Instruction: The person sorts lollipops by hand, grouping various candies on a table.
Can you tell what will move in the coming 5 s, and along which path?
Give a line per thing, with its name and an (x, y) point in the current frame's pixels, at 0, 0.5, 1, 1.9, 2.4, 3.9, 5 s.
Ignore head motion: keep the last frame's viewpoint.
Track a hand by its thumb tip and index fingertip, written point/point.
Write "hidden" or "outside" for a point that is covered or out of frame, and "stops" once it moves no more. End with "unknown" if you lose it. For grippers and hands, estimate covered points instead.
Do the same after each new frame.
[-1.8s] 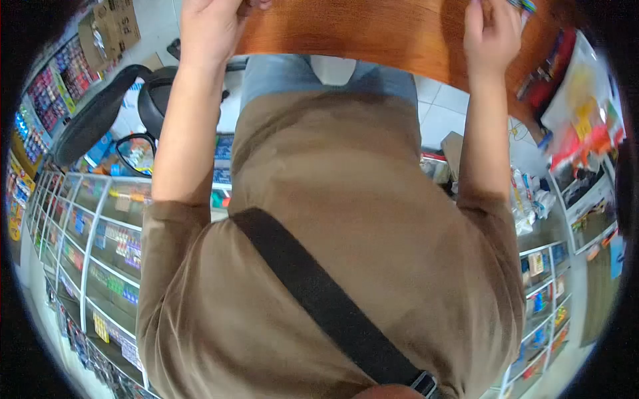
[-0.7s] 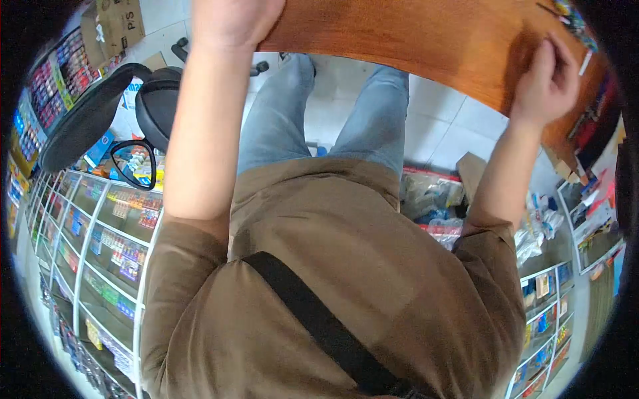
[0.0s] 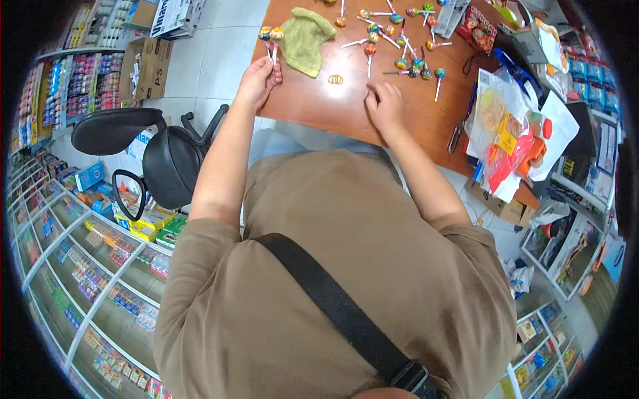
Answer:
bunch of colorful lollipops: (271, 35) (288, 39) (299, 38) (327, 58) (323, 64) outside (335, 17)
multicolored lollipop: (373, 38) (356, 38) (350, 42) (337, 53) hidden hidden hidden
left hand: (271, 59)/(277, 62) (274, 61)/(279, 66) (278, 55)/(278, 67) (302, 70)/(301, 77) (301, 72)/(300, 81) (288, 18)/(294, 28) (308, 42)/(319, 53)
right hand: (374, 93)/(372, 88) (354, 36)/(354, 28) (354, 25)/(358, 20) (334, 60)/(329, 46) (335, 60)/(326, 45) (357, 39)/outside (305, 35)/(304, 12)

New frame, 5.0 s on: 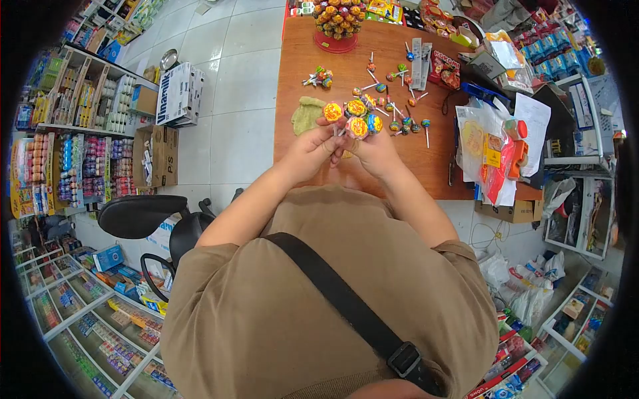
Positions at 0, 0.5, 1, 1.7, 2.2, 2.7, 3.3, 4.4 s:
bunch of colorful lollipops: (353, 117) (353, 122) (348, 151) (353, 151) (350, 153) (322, 129) (319, 119) (302, 103)
left hand: (339, 137)/(346, 144) (339, 143)/(344, 149) (343, 153)/(352, 149) (342, 162)/(345, 167) (346, 155)/(353, 155) (315, 146)/(320, 152) (302, 136)/(307, 134) (306, 125)/(313, 123)
right hand: (342, 136)/(331, 115) (341, 142)/(329, 122) (335, 169)/(323, 141) (339, 169)/(329, 145) (338, 172)/(325, 142) (355, 163)/(354, 137) (384, 163)/(390, 164) (385, 160)/(391, 166)

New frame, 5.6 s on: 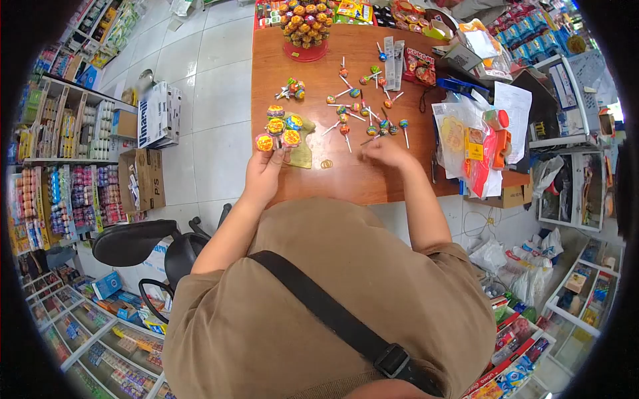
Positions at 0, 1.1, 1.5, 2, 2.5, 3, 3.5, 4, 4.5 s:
bunch of colorful lollipops: (279, 129) (297, 136) (295, 147) (273, 143) (269, 139) (268, 136) (270, 137) (283, 138) (253, 125)
left hand: (281, 148)/(287, 139) (289, 156)/(292, 155) (287, 162)/(292, 163) (274, 162)/(281, 156) (271, 157)/(278, 152) (271, 155)/(277, 150) (270, 153)/(277, 148) (271, 155)/(274, 148) (259, 148)/(265, 145)
right hand: (365, 151)/(369, 156) (380, 78)/(385, 72) (381, 103)/(387, 102) (384, 111)/(387, 108) (389, 100)/(390, 96) (357, 111)/(357, 103) (359, 112)/(361, 108) (342, 119)/(348, 117) (394, 106)/(393, 102)

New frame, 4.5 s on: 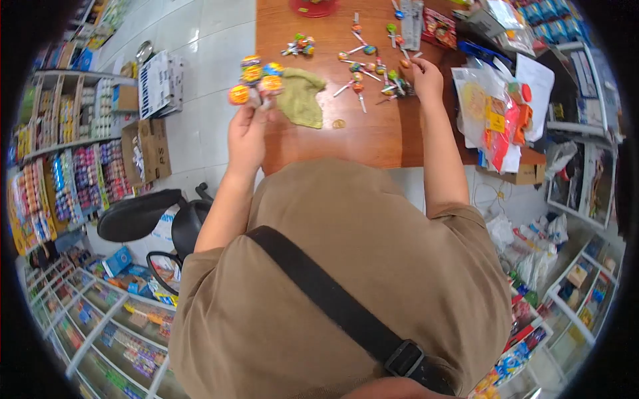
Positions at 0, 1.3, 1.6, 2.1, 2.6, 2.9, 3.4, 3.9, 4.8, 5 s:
bunch of colorful lollipops: (256, 81) (264, 78) (282, 75) (288, 80) (283, 78) (279, 79) (269, 81) (270, 77) (260, 72) (254, 69)
orange-wrapped lollipop: (405, 64) (404, 62) (409, 64) (419, 64) (387, 94) (367, 94) (367, 94) (367, 94) hidden hidden
left hand: (263, 107)/(270, 103) (270, 105)/(276, 98) (277, 106)/(284, 110) (280, 111)/(285, 114) (279, 109)/(285, 109) (277, 109)/(284, 109) (269, 109)/(276, 106) (270, 107)/(278, 104) (258, 112)/(266, 107) (255, 110)/(261, 106)
right hand: (413, 65)/(412, 61) (406, 62)/(404, 59) (410, 64)/(413, 60) (415, 64)/(420, 63) (382, 93)/(391, 92) (381, 78)/(382, 72) (379, 63)/(372, 59) (392, 61)/(388, 54) (375, 67)/(378, 61) (385, 68)/(385, 60)

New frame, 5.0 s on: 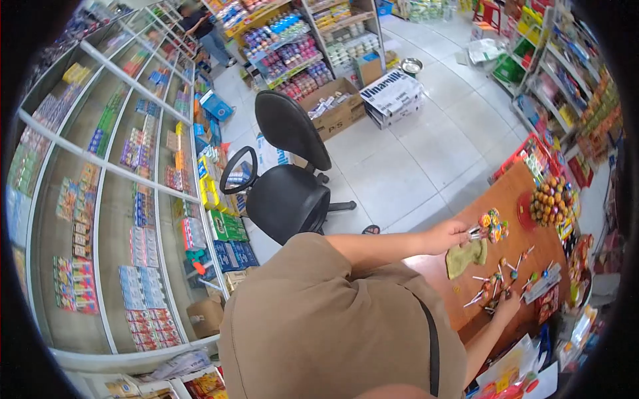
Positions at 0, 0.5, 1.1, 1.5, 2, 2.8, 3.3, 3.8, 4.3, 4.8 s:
bunch of colorful lollipops: (492, 225) (495, 216) (496, 220) (496, 221) (497, 223) (496, 221) (458, 190) (447, 178) (422, 144) (428, 145)
left hand: (467, 240)/(469, 242) (472, 229)/(473, 233) (472, 234)/(474, 237) (475, 235)/(476, 239) (475, 237)/(475, 241) (472, 233)/(472, 238) (441, 207)/(444, 211) (431, 193)/(433, 199) (409, 159)/(414, 163) (413, 161)/(415, 167)
right hand: (506, 293)/(512, 289) (504, 302)/(511, 298) (502, 302)/(509, 294) (500, 300)/(504, 296) (507, 282)/(520, 272) (501, 282)/(512, 273) (501, 276)/(512, 266) (501, 280)/(509, 273) (503, 282)/(509, 275) (503, 270)/(507, 268)

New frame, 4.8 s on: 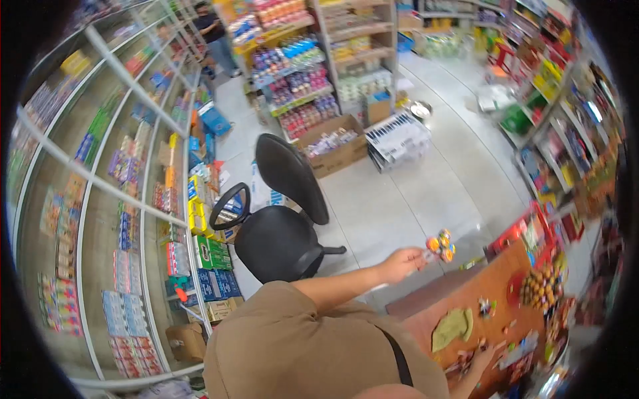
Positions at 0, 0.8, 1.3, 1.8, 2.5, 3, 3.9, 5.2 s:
bunch of colorful lollipops: (441, 245) (478, 328) (494, 349) (483, 356) (469, 389) (462, 393) (460, 397) (485, 371)
green-wrapped lollipop: (512, 344) (512, 344) (512, 344) (515, 341) (478, 383) (469, 383) (468, 388) (495, 351)
left hand: (423, 260)/(424, 265) (463, 340)/(463, 343) (480, 355)/(476, 358) (472, 349)/(475, 346) (459, 371)/(465, 370) (453, 373)/(459, 373) (452, 380)/(455, 378) (471, 371)/(466, 376)
right hand: (484, 343)/(488, 341) (489, 368)/(494, 365) (508, 359)/(513, 357) (517, 344)/(520, 341) (476, 395)/(486, 385) (472, 398)/(477, 391) outside/(478, 396) (464, 389)/(482, 369)

